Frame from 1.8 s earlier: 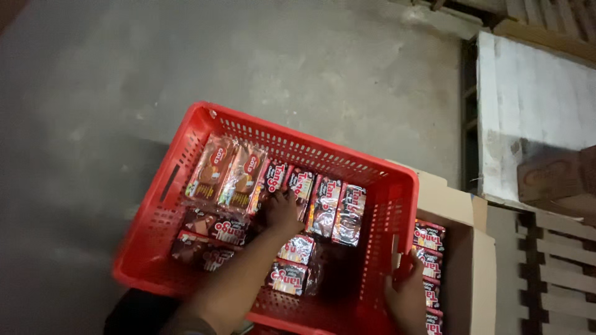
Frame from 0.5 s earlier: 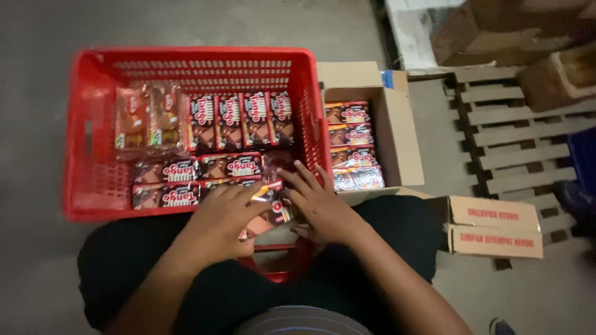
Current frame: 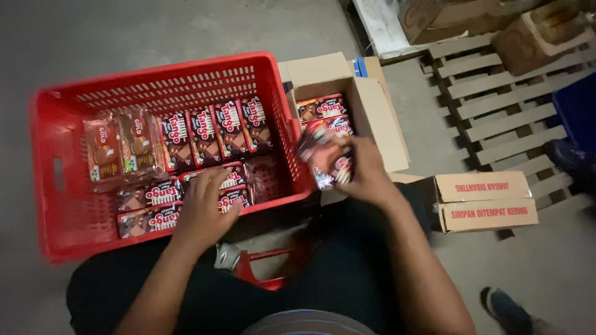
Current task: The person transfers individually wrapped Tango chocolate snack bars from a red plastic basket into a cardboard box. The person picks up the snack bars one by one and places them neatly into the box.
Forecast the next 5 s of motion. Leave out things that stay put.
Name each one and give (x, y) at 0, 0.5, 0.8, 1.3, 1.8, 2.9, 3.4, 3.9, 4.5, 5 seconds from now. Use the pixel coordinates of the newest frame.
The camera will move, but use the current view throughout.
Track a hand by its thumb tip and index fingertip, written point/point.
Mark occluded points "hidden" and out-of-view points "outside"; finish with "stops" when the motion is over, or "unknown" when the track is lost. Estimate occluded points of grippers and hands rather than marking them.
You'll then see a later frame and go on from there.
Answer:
Tango chocolate snack bar: (325, 155) (348, 121) (330, 141) (329, 149) (331, 148) (333, 145) stops
left hand: (238, 209)/(234, 179) (227, 204)/(231, 199) (222, 204)/(229, 201) (222, 207)/(228, 205) (222, 207)/(226, 206) (222, 206)/(226, 207) (229, 204)/(229, 200) (236, 155)/(236, 163) (221, 147)/(228, 154) (207, 132)/(203, 136)
right hand: (339, 187)/(347, 142) (356, 129)/(366, 125) (340, 142)/(343, 137) (339, 148)/(328, 140) (323, 166)/(323, 140) (331, 174)/(333, 146) (303, 131)/(299, 131) (292, 128)/(292, 138) (292, 126)/(290, 141) (297, 129)/(295, 143)

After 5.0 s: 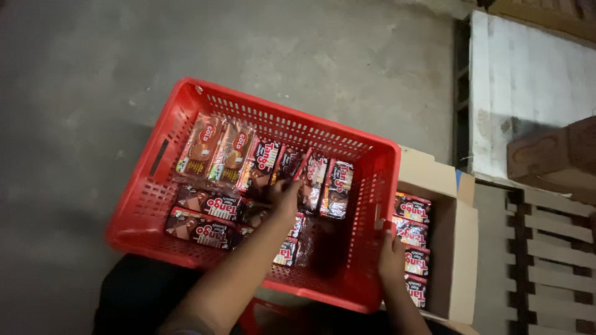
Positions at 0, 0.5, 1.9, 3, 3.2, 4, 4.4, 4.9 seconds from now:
Tango chocolate snack bar: (300, 174) (325, 245) (450, 252) (407, 231) (408, 232) (410, 233) (414, 238) (414, 238)
left hand: (301, 186)/(294, 186) (301, 243)/(296, 237) (311, 295)/(307, 289) (296, 294)/(295, 290) (297, 295)/(296, 290) (303, 293)/(299, 292) (314, 299)/(303, 295) (298, 271)/(296, 268)
right hand: (390, 235)/(377, 243) (392, 242)/(394, 238) (469, 267)/(472, 260) (402, 230)/(411, 214) (398, 233)/(409, 214) (395, 230)/(411, 214) (385, 224)/(386, 211) (387, 219)/(383, 221)

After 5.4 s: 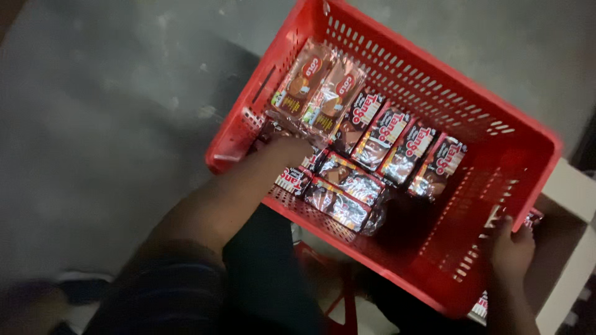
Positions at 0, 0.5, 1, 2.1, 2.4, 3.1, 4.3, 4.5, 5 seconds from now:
Tango chocolate snack bar: (293, 147) (296, 149) (295, 149) (303, 153) (343, 157) (393, 253) (499, 292) (485, 284) (493, 284)
left hand: (295, 159)/(308, 154) (287, 159)/(302, 140) (284, 160)/(300, 142) (294, 154)/(311, 159) (330, 176)/(319, 165) (380, 253)/(380, 238) (395, 272)/(392, 263) (388, 269)/(388, 261) (388, 269)/(387, 262)
right hand: (509, 222)/(501, 220) (510, 226)/(496, 225) (508, 223)/(495, 225) (507, 223)/(493, 224) (507, 221)/(496, 224) (475, 262)/(470, 249) (502, 300)/(504, 303) (494, 290)/(509, 302) (481, 300)/(498, 285)

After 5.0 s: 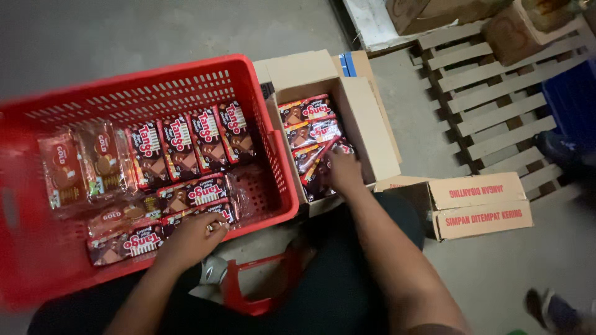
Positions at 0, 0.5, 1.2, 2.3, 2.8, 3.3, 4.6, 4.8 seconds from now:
Tango chocolate snack bar: (324, 167) (321, 167) (305, 105) (305, 107) (304, 103) (304, 107) stops
left hand: (225, 234)/(227, 229) (227, 232)/(226, 235) (225, 233)/(225, 235) (223, 237)/(221, 241) (223, 237)/(219, 242) (222, 237)/(218, 243) (206, 217)/(214, 215) (185, 200)/(191, 193)
right hand: (326, 183)/(327, 164) (321, 176)/(313, 160) (318, 109)/(307, 92) (310, 109)/(299, 97) (295, 118)/(298, 97) (292, 120)/(313, 99) (269, 128)/(274, 117) (266, 127)/(274, 119)

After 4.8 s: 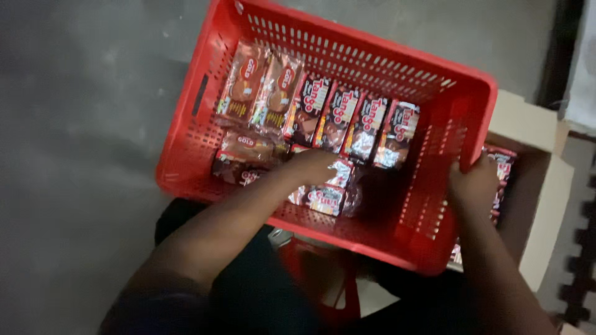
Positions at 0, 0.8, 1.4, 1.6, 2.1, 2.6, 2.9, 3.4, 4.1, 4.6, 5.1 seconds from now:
Tango chocolate snack bar: (323, 167) (324, 167) (323, 150) (324, 154) (359, 245) (429, 331) (525, 268) (478, 254) (461, 248) (454, 246) (493, 277)
left hand: (333, 180)/(335, 173) (306, 168)/(287, 147) (322, 160)/(313, 156) (313, 156)/(303, 138) (331, 237)/(324, 210) (386, 299)/(386, 267) (353, 251)/(354, 241) (330, 231)/(328, 220) (335, 231)/(333, 226) (335, 230)/(331, 221) (339, 232)/(337, 221)
right hand: (457, 164)/(468, 160) (461, 165)/(468, 167) (451, 166)/(462, 165) (453, 168)/(461, 167) (464, 206)/(468, 189) (456, 328)/(445, 309) (547, 277)/(549, 263) (497, 250)/(486, 239) (449, 248)/(450, 227) (456, 249)/(461, 237) (439, 215)/(469, 199)

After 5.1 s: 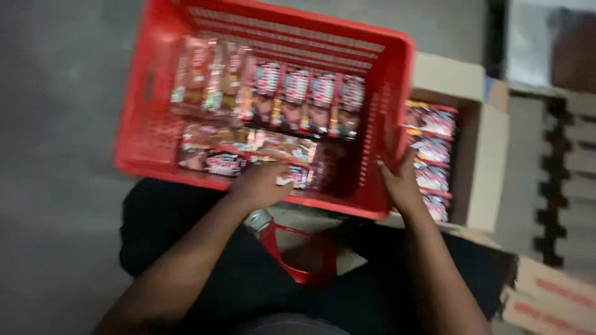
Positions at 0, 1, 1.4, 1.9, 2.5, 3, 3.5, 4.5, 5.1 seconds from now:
Tango chocolate snack bar: (211, 162) (215, 167) (212, 167) (270, 154) (338, 259) (460, 203) (443, 179) (423, 170) (433, 167)
left hand: (290, 188)/(290, 181) (225, 158)/(223, 149) (221, 155)/(231, 143) (269, 159)/(275, 150) (346, 251)/(344, 235) (298, 193)/(298, 181) (296, 190)/(298, 185) (288, 190)/(291, 190) (286, 191)/(289, 191)
right hand: (377, 161)/(403, 144) (392, 169)/(402, 157) (394, 170)/(406, 157) (385, 161)/(405, 143) (355, 258)/(352, 239) (482, 233)/(480, 216) (456, 189)/(458, 180) (427, 173)/(434, 158) (399, 178)/(405, 148)

